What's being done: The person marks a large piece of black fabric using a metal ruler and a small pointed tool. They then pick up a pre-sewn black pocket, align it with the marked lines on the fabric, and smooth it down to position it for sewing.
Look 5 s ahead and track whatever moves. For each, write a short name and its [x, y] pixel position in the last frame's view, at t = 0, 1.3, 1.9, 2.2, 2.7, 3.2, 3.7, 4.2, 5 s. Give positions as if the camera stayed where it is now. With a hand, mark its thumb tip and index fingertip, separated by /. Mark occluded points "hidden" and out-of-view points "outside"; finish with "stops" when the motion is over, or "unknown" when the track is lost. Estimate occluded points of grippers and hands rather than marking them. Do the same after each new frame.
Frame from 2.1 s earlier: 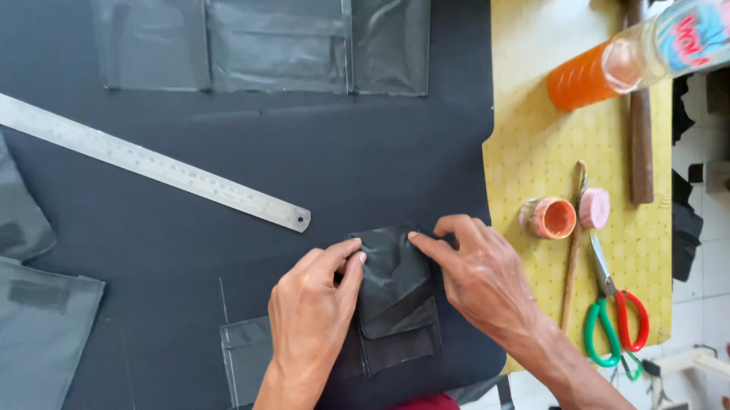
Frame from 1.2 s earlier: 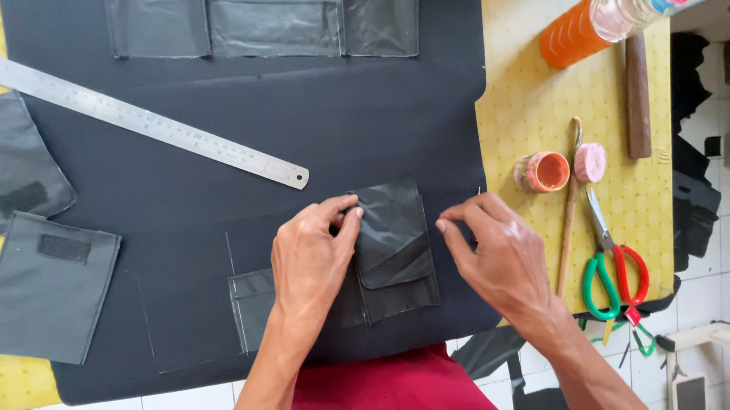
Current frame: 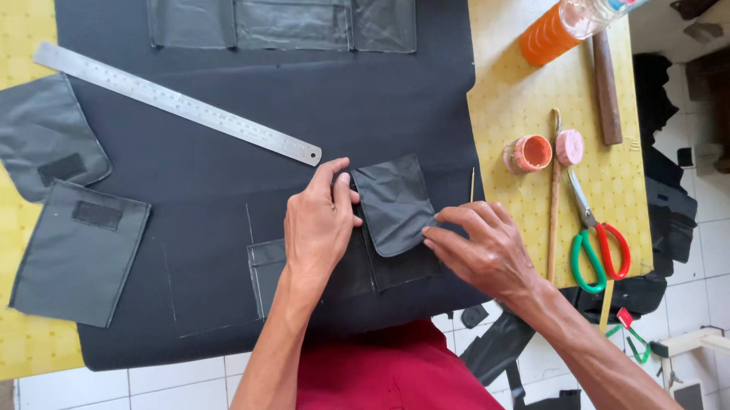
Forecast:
black rounded pocket flap with velcro: [395, 205] [437, 227] [414, 227] [413, 222] [414, 220] [441, 207] [414, 218] [399, 198] [395, 196]
left hand: [343, 182]/[349, 164] [402, 224]/[410, 221] [391, 229]/[387, 208] [391, 225]/[383, 203] [390, 225]/[382, 204] [403, 236]/[385, 196] [393, 208]/[411, 217] [372, 182]/[397, 183] [333, 182]/[358, 163]
right hand: [430, 236]/[429, 235] [479, 293]/[457, 241] [437, 234]/[437, 217] [437, 232]/[438, 218] [440, 228]/[440, 215] [467, 227]/[476, 216] [434, 248]/[409, 221] [456, 203]/[406, 187] [453, 222]/[400, 191]

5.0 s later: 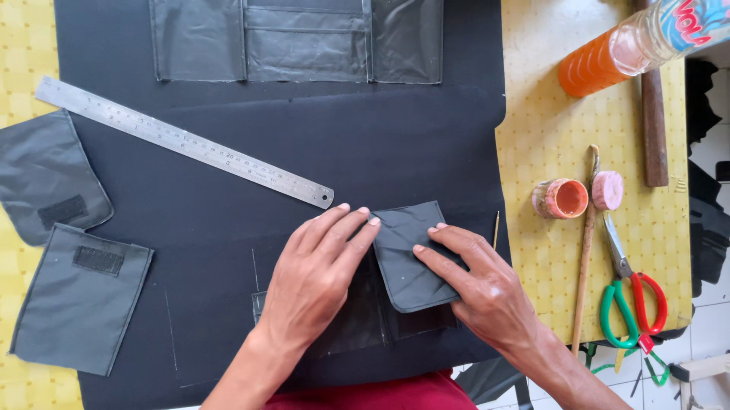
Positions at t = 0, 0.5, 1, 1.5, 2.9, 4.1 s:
black rounded pocket flap with velcro: [414, 256] [417, 254] [420, 234] [414, 183] [412, 252] [407, 252]
left hand: [347, 241]/[375, 221] [363, 226]/[375, 224] [364, 227]/[373, 225] [367, 221]/[369, 208] [380, 234]/[379, 222] [361, 238]/[354, 228]
right hand: [477, 283]/[420, 250] [476, 294]/[420, 247] [448, 228]/[442, 209] [433, 208]/[435, 190] [442, 256]/[442, 239] [440, 256]/[442, 237]

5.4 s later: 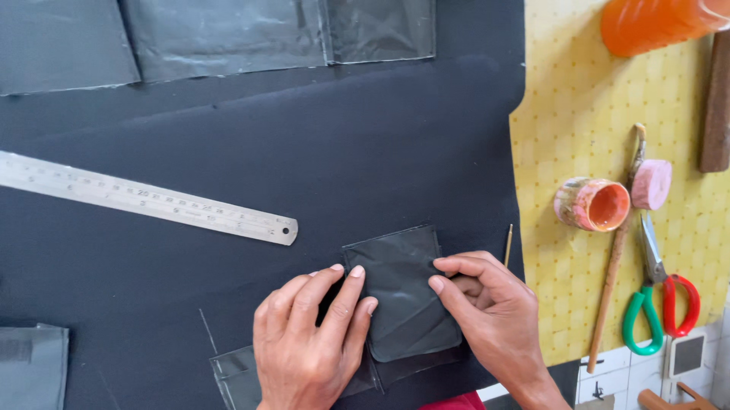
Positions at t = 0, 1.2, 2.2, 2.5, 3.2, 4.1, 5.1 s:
black rounded pocket flap with velcro: [403, 293] [400, 291] [403, 286] [397, 286] [399, 299] [402, 322] [385, 204]
left hand: [368, 291]/[360, 271] [364, 288]/[362, 258] [412, 279]/[419, 232] [406, 281]/[414, 242] [379, 322]/[360, 279] [326, 297]/[346, 287] [319, 293]/[357, 268]
right hand: [433, 280]/[434, 269] [435, 279]/[435, 266] [450, 281]/[446, 262] [480, 230]/[479, 220] [420, 231]/[448, 216] [432, 370]/[439, 351] [399, 136]/[405, 133]

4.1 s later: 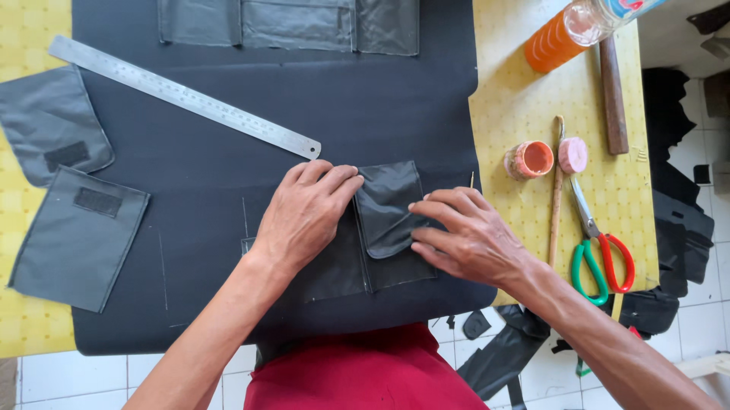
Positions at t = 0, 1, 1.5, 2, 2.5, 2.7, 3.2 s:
black rounded pocket flap with velcro: [390, 208] [381, 135] stops
left hand: [338, 189]/[353, 182] [335, 178]/[362, 161] [342, 175]/[362, 162] [342, 178]/[360, 163] [334, 174]/[362, 164] stops
right hand: [410, 243]/[416, 234] [394, 91]/[398, 92] [422, 146]/[430, 145] [413, 159]/[418, 162] [414, 159]/[419, 158] [413, 160]/[418, 159] [408, 164]/[416, 159]

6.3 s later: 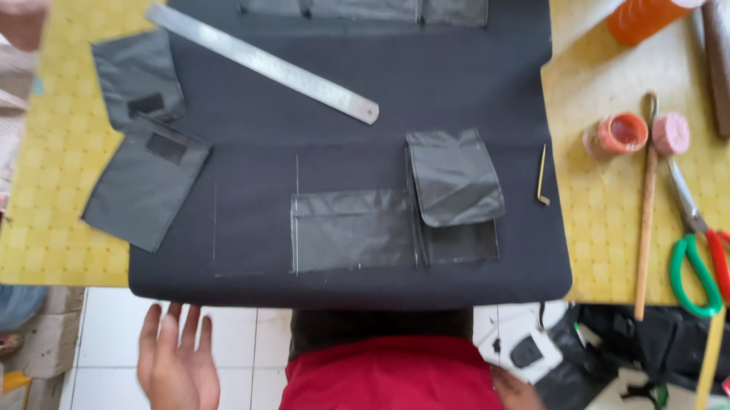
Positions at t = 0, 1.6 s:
black rectangular pocket with velcro: [147, 183] [137, 195]
left hand: [165, 317]/[157, 304] [133, 184]/[133, 203]

